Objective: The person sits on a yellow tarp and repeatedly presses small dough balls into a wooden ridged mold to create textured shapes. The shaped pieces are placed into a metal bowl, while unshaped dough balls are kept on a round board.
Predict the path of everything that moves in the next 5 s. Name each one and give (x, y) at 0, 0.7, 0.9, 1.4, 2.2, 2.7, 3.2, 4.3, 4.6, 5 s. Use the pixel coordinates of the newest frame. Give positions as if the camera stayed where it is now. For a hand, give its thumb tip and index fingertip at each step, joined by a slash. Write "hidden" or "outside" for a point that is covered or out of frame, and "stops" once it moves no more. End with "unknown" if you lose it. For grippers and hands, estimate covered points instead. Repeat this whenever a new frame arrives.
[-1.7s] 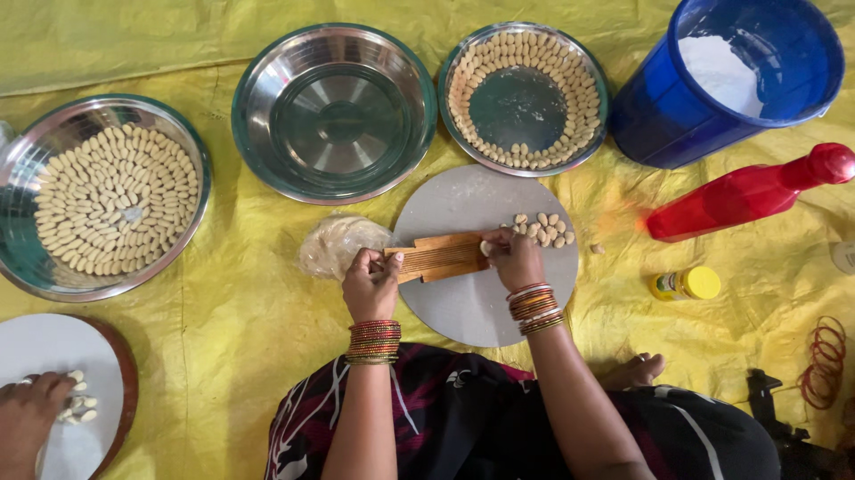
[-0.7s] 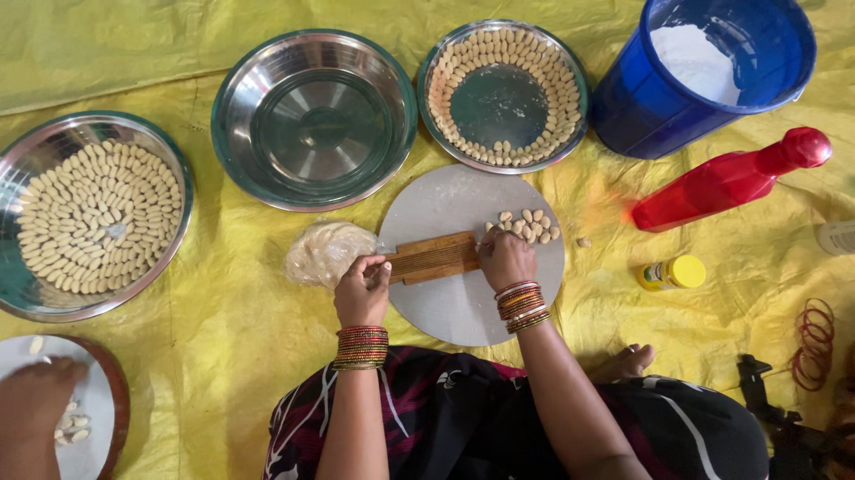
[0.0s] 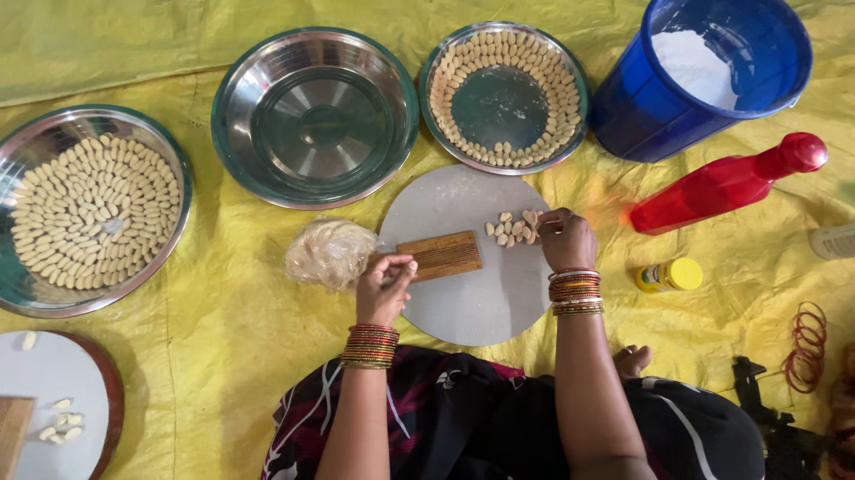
ridged wooden mold: (430, 255) (430, 255) (430, 255) (430, 255) (430, 255) (421, 257) (420, 258) (412, 259) stops
small dough piece: hidden hidden (419, 278) (430, 257) (456, 240) (477, 238) (475, 236) (431, 258) (433, 258) (440, 255)
left hand: (414, 263)/(411, 262) (398, 255)/(391, 235) (411, 259)/(388, 230) (428, 257)/(396, 219) (391, 263)/(387, 260) (389, 277)/(364, 256) (392, 261)/(373, 264) (385, 254)/(375, 277) stops
right hand: (546, 223)/(543, 219) (422, 290)/(409, 280) (430, 279)/(415, 271) (438, 264)/(425, 262) (477, 233)/(467, 238) (489, 221)/(473, 236) (475, 234)/(465, 233) (430, 258)/(434, 254) (434, 257)/(437, 251) (444, 255)/(448, 250)

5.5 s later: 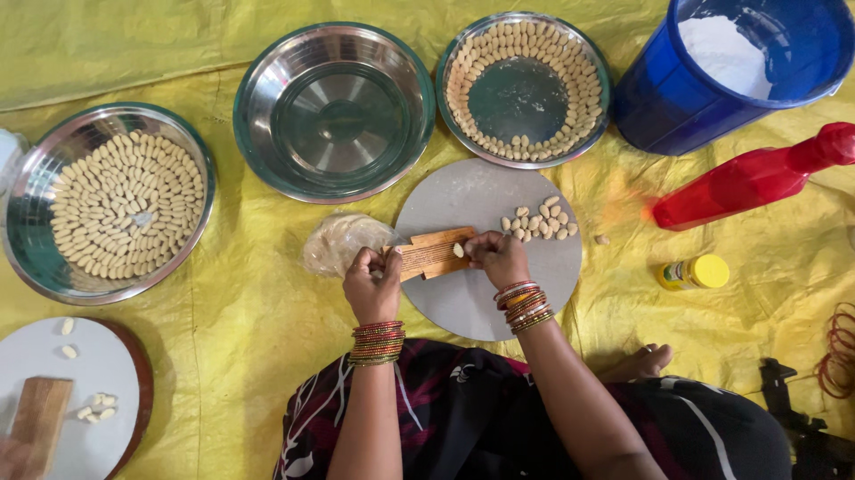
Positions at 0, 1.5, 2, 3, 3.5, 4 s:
small dough piece: hidden hidden (441, 266) (483, 234) stops
left hand: (397, 249)/(386, 271) (402, 248)/(412, 241) (440, 261)/(433, 230) (400, 251)/(403, 250) (399, 271)/(375, 256) (409, 267)/(379, 259)
right hand: (471, 249)/(469, 247) (423, 298)/(416, 286) (439, 276)/(431, 271) (494, 228)/(488, 228) (501, 216)/(490, 229) (490, 230)/(485, 220)

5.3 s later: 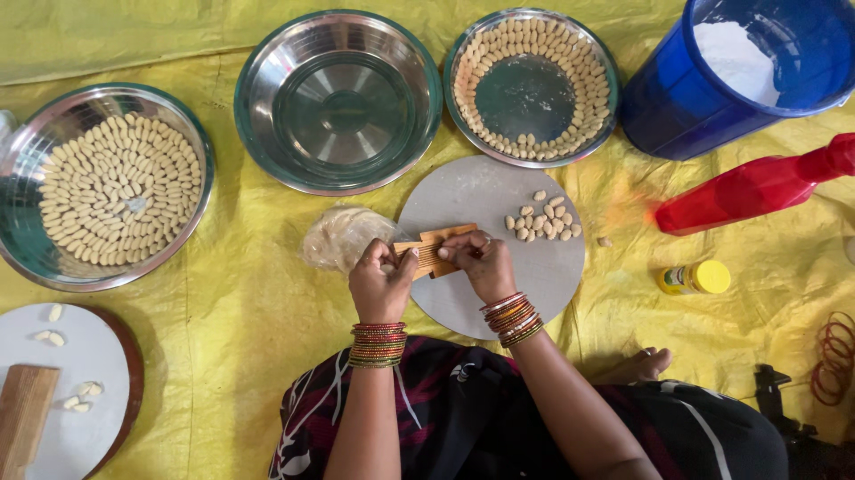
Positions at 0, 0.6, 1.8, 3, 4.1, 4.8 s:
left hand: (413, 250)/(394, 268) (410, 249)/(392, 266) (411, 247)/(393, 261) (400, 249)/(395, 247) (430, 238)/(416, 232) (401, 233)/(400, 228)
right hand: (442, 251)/(446, 246) (453, 250)/(454, 243) (460, 250)/(467, 242) (528, 218)/(531, 203) (438, 266)/(437, 262) (501, 228)/(492, 226)

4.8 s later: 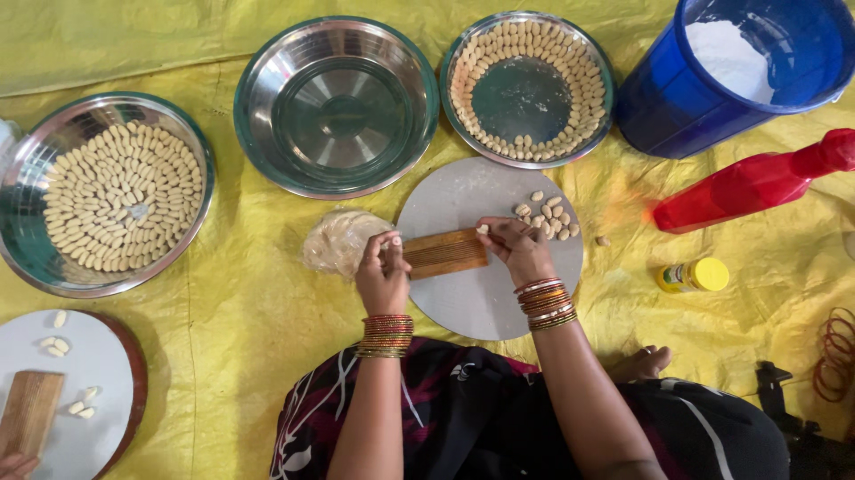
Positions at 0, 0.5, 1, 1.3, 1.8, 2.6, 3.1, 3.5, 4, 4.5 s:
small dough piece: (482, 229) (493, 229) (493, 229) (486, 237) (444, 259) (456, 255) (463, 252) (464, 253) (475, 250) hidden
left hand: (399, 235)/(398, 230) (403, 265)/(371, 249) (405, 252)/(396, 269) (408, 255)/(394, 272) (418, 255)/(404, 270) (416, 254)/(403, 269) (418, 254)/(402, 271) (413, 256)/(399, 271) (410, 254)/(396, 271) (386, 264)/(375, 263)
right hand: (498, 228)/(489, 227) (501, 219)/(492, 225) (497, 219)/(486, 232) (484, 236)/(476, 233) (446, 259)/(446, 252) (463, 255)/(463, 248) (472, 252)/(475, 248) (479, 242)/(477, 244) (477, 248)/(474, 244) (533, 216)/(539, 203)

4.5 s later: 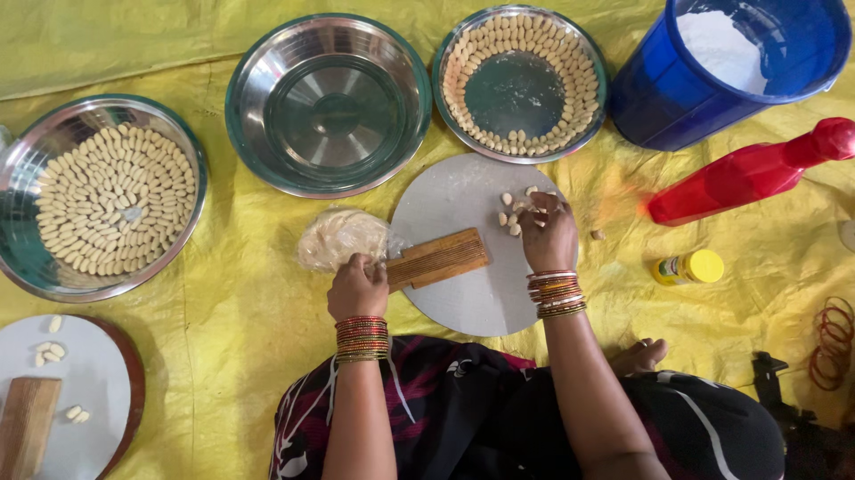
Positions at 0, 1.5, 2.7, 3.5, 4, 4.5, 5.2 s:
small dough piece: hidden (420, 266) (468, 234) (483, 227) (485, 229) (438, 257) (443, 257)
left hand: (380, 264)/(369, 264) (390, 238)/(402, 224) (418, 265)/(396, 222) (402, 273)/(367, 255) (407, 257)/(388, 272) stops
right hand: (527, 214)/(533, 200) (422, 268)/(413, 261) (475, 242)/(465, 226) (484, 225)/(477, 225) (489, 226)/(486, 224) (440, 256)/(440, 251) (449, 258)/(448, 251)

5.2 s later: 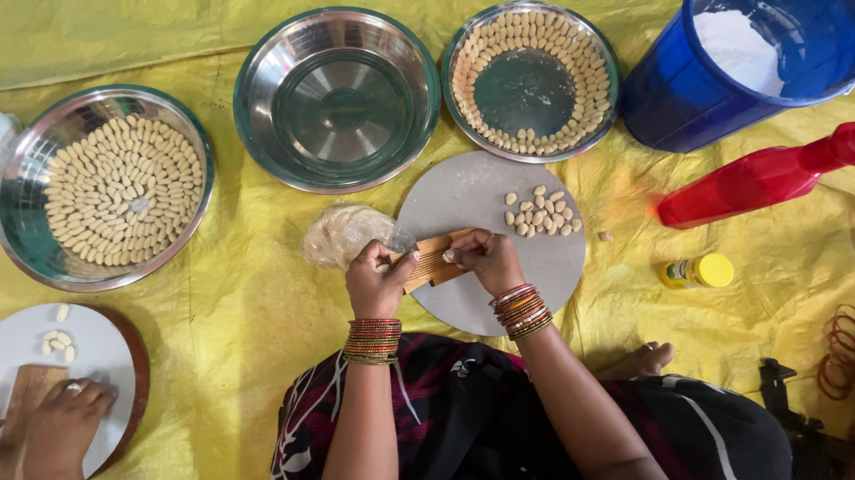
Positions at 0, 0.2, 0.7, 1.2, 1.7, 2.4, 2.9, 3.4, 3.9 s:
small dough piece: (449, 255) (453, 253) (458, 251) (462, 249) (464, 252) (513, 218) stops
left hand: (414, 252)/(395, 269) (415, 253)/(395, 268) (415, 252)/(395, 266) (416, 250)/(396, 266) (415, 251)/(395, 265) (400, 263)/(381, 270) (405, 242)/(410, 229) (427, 251)/(430, 233) (435, 242)/(420, 227)
right hand: (455, 256)/(454, 249) (455, 257)/(459, 249) (468, 252)/(468, 245) (477, 250)/(472, 243) (473, 247)/(470, 241) (534, 216)/(523, 210) (429, 283)/(421, 250) (434, 280)/(436, 273) (438, 261)/(434, 257)

